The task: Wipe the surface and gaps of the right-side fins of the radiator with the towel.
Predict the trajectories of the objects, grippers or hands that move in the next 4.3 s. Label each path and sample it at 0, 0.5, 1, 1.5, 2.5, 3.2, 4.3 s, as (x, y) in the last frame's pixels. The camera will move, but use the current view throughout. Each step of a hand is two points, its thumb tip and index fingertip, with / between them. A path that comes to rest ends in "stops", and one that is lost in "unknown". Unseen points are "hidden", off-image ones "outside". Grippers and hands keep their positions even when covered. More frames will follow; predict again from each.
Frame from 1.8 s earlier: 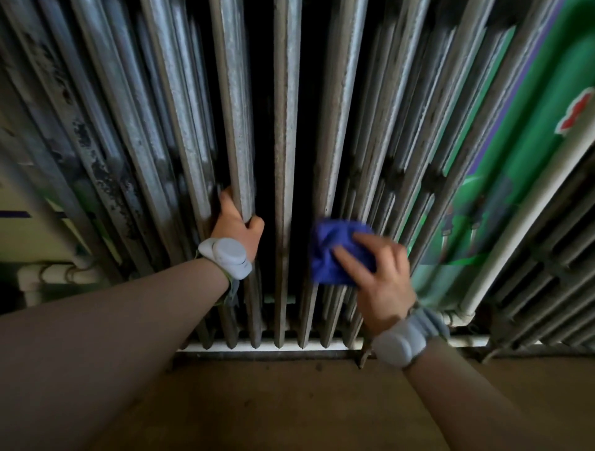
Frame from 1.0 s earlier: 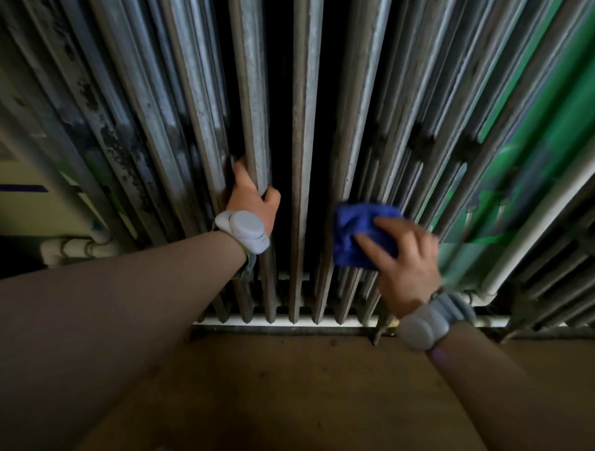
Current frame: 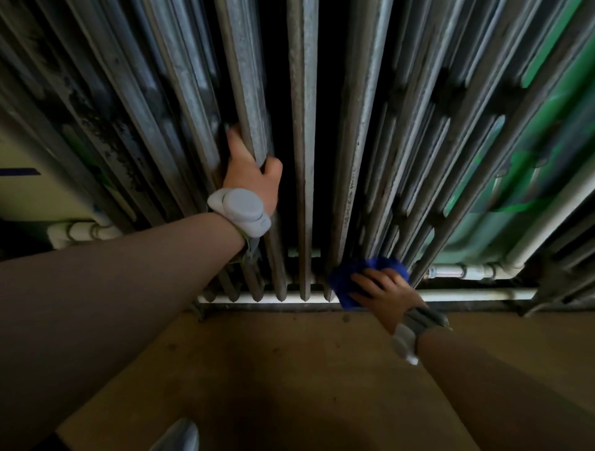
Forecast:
blue towel: (363, 279) (347, 296) (360, 106) outside outside (321, 4) (302, 144)
left hand: (270, 154)/(224, 122) (269, 156)/(234, 123) (272, 89)/(250, 97) outside outside (175, 6)/outside (181, 20)/outside
right hand: (374, 310)/(358, 297) (350, 307)/(339, 306) (396, 143)/(361, 60) outside (377, 61)/outside (358, 56)/outside (327, 161)/(272, 125)

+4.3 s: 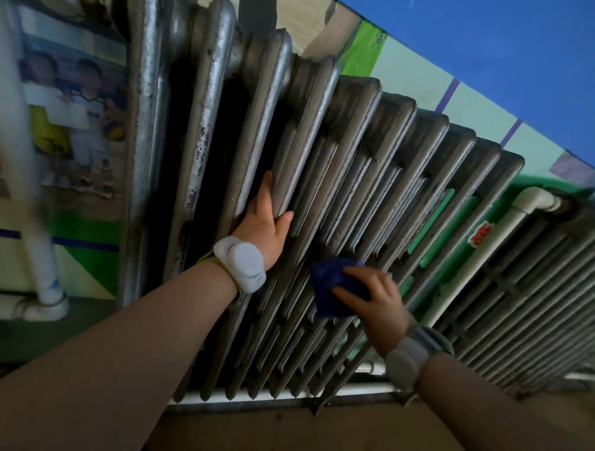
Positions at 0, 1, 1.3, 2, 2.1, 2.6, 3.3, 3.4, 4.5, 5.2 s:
blue towel: (337, 285) (348, 246) (319, 293) (322, 283) (307, 308) (311, 309) (288, 358) (283, 369) (292, 350) (267, 402)
left hand: (289, 208)/(267, 166) (274, 249)/(249, 211) (272, 249)/(249, 215) (270, 258)/(247, 216) (269, 265)/(246, 222) (261, 280)/(237, 249) (261, 282)/(238, 253) (257, 287)/(234, 258) (253, 298)/(229, 264) (252, 299)/(225, 267)
right hand: (342, 295)/(330, 276) (361, 267)/(351, 242) (321, 307)/(312, 291) (328, 302)/(317, 283) (311, 328)/(303, 308) (325, 317)/(317, 299) (297, 371)/(285, 358) (291, 378)/(278, 364) (288, 363)/(285, 348) (276, 439)/(260, 414)

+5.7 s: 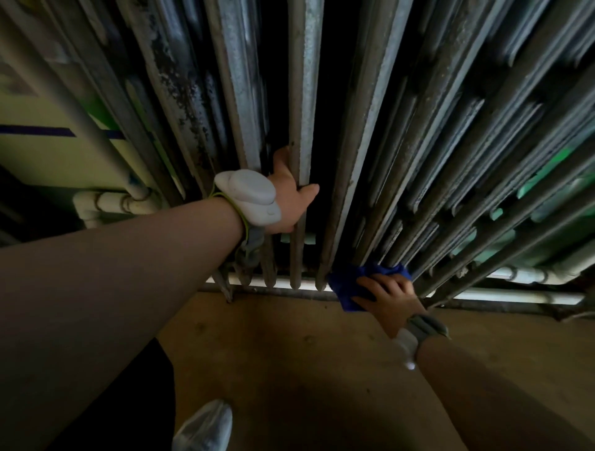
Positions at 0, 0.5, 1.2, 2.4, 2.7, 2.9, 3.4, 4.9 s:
blue towel: (363, 285) (359, 303) outside outside (373, 96) hidden (367, 102) (352, 144)
left hand: (316, 187)/(275, 144) (319, 182)/(288, 165) (142, 14)/outside (159, 11)/(165, 6) (153, 11)/(163, 7) (147, 7)/(161, 9) (168, 27)/(159, 9) (166, 63)/outside
right hand: (363, 316)/(355, 297) (358, 309)/(341, 295) (496, 45)/outside outside (407, 146)/(369, 80) unknown

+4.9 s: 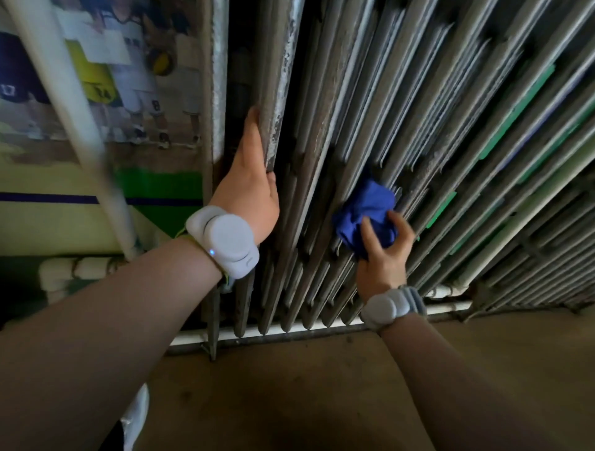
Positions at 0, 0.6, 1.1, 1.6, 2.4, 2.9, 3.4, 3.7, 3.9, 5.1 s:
blue towel: (366, 215) (383, 183) (342, 286) (355, 237) (357, 229) (349, 277) (322, 302) (344, 274) (333, 280) (310, 323)
left hand: (270, 168)/(249, 103) (275, 183)/(247, 125) (274, 189)/(247, 135) (273, 188)/(245, 143) (272, 212)/(236, 169) (271, 217)/(239, 173) (270, 217)/(234, 174) (271, 217)/(235, 174) (269, 217)/(233, 174) (266, 221)/(241, 170)
right hand: (372, 249)/(366, 217) (392, 211)/(388, 182) (355, 307)/(344, 278) (351, 257)/(347, 236) (358, 254)/(355, 231) (355, 292)/(349, 269) (324, 320)/(322, 296) (355, 298)/(344, 272) (322, 299)/(331, 276) (313, 340)/(306, 317)

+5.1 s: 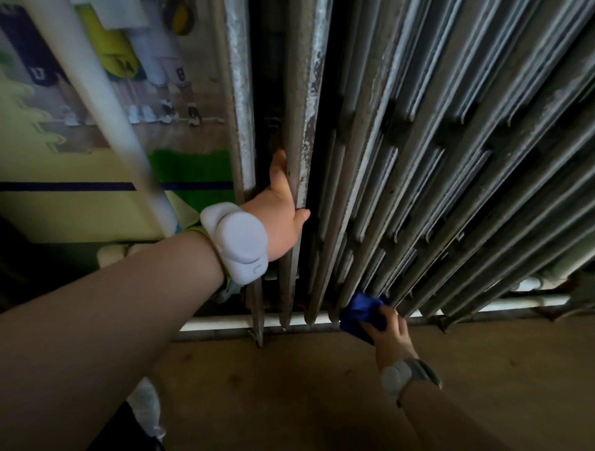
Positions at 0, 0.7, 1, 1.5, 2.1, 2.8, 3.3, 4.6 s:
blue towel: (363, 316) (493, 167) outside (433, 118) (401, 173) (388, 210) (440, 102) (369, 266)
left hand: (307, 202)/(276, 142) (234, 42)/(212, 45) (248, 62)/(219, 19) (246, 67)/(216, 11) (243, 65)/(213, 9) (239, 62)/(209, 6) (240, 76)/(210, 13) (262, 169)/(220, 94)
right hand: (366, 335)/(358, 308) (516, 199)/(536, 120) unknown

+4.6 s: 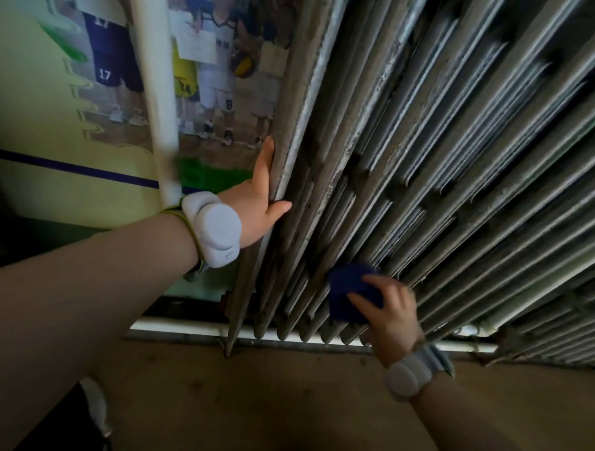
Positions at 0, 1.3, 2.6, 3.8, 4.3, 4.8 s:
blue towel: (353, 292) (328, 327) (316, 356) outside (421, 136) (397, 131)
left hand: (288, 199)/(267, 135) (280, 228)/(253, 181) (277, 224)/(249, 183) (287, 143)/(272, 127) (287, 150)/(271, 127) (289, 151)/(273, 128)
right hand: (357, 298)/(360, 276) (320, 359)/(321, 325) (304, 364)/(304, 348) outside (438, 170)/(423, 116) (408, 186)/(391, 129)

